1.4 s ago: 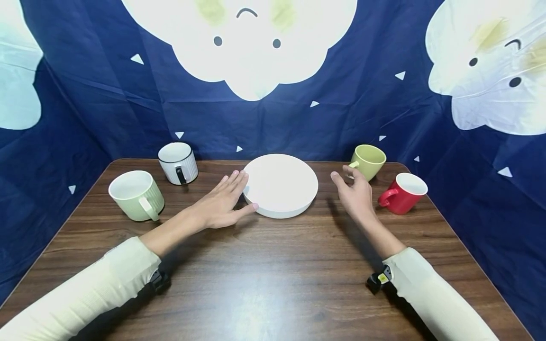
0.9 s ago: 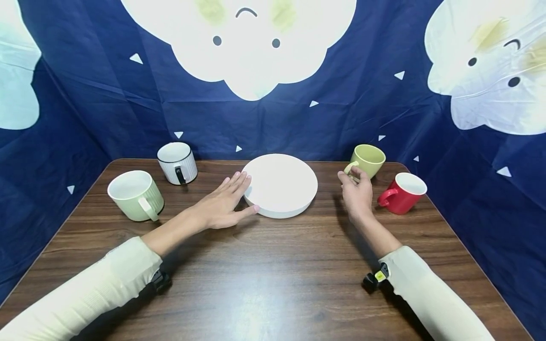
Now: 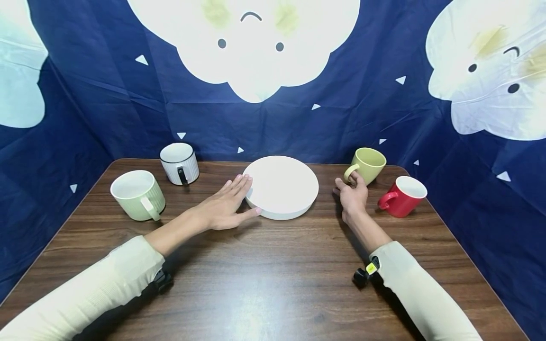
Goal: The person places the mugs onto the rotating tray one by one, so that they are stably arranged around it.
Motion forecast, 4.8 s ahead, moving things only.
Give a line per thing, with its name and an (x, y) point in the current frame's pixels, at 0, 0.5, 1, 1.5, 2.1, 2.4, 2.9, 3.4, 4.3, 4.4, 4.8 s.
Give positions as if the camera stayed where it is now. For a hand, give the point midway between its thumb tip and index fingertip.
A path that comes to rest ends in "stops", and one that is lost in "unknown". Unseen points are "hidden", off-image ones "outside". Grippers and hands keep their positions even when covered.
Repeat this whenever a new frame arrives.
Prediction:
yellow-green mug: (368, 166) (368, 165) (368, 165) (367, 165) (367, 164) (367, 164) (364, 164) (363, 165) (359, 165) (358, 165) (346, 167)
right hand: (337, 174) (336, 172) (342, 173) (345, 170) (351, 172) (353, 174) (356, 175) (356, 173) (353, 174) (353, 175) (350, 177)

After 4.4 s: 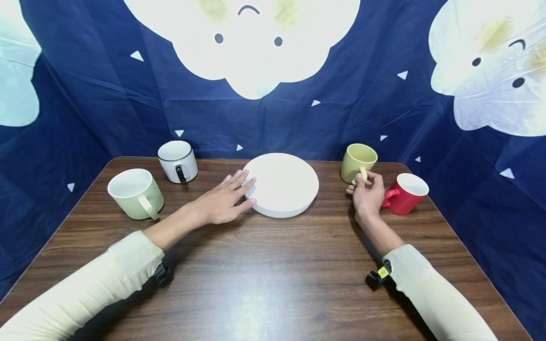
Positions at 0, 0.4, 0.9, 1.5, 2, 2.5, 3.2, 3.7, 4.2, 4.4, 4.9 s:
yellow-green mug: (358, 163) (346, 165) (346, 165) (344, 164) (343, 164) (343, 164) (340, 159) (335, 156) (332, 154) (330, 154) (326, 157)
right hand: (354, 172) (350, 174) (349, 175) (341, 175) (340, 176) (340, 177) (339, 173) (336, 168) (334, 167) (333, 167) (331, 170)

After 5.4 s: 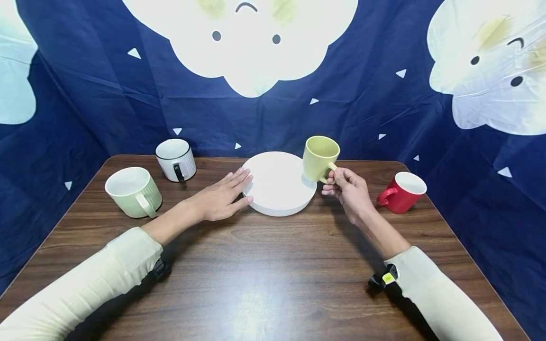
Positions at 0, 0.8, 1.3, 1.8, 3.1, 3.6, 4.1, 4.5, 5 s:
yellow-green mug: (320, 158) (315, 163) (309, 167) (301, 173) (293, 178) (289, 181) (284, 183) stops
right hand: (326, 172) (322, 179) (318, 182) (310, 186) (303, 190) (301, 193) (298, 191) (298, 187) (297, 184)

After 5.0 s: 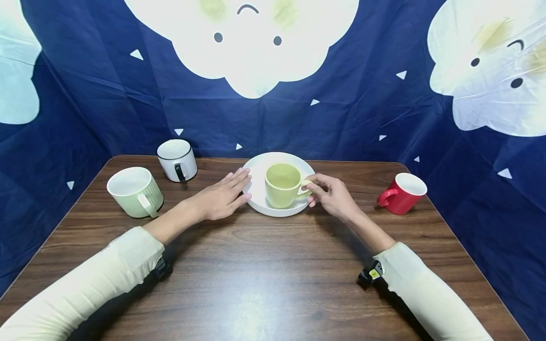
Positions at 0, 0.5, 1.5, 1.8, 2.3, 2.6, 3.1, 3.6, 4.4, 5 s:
right hand: (297, 185) (297, 186) (303, 181) (311, 185) (328, 187) (339, 186) (352, 190) (365, 193) (370, 194) (387, 198)

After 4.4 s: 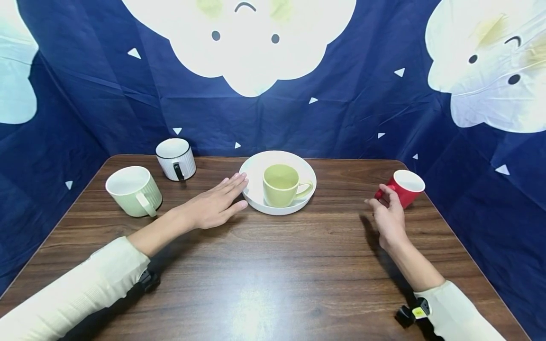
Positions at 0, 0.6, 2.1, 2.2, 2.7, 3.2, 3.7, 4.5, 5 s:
red mug: (405, 190) (404, 187) (400, 181) (400, 181) (398, 178) stops
right hand: (369, 192) (385, 196) (394, 192) (393, 191) (396, 186) (398, 184) (400, 183) (389, 187) (381, 187)

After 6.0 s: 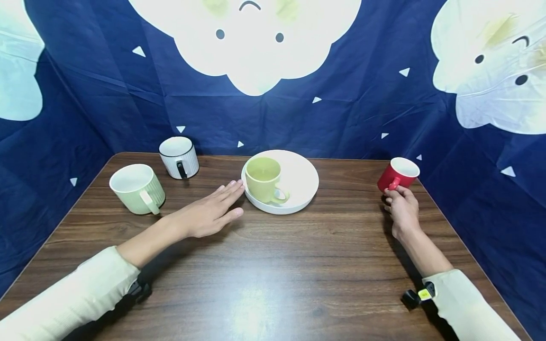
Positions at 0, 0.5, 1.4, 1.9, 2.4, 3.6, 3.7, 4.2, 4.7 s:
red mug: (398, 176) (399, 176) (399, 176) (394, 175) (393, 176) (388, 177) (386, 177) (374, 178) (362, 177)
right hand: (382, 188) (383, 188) (383, 186) (385, 187) (387, 186) (389, 188) (388, 188) (378, 189) (369, 191)

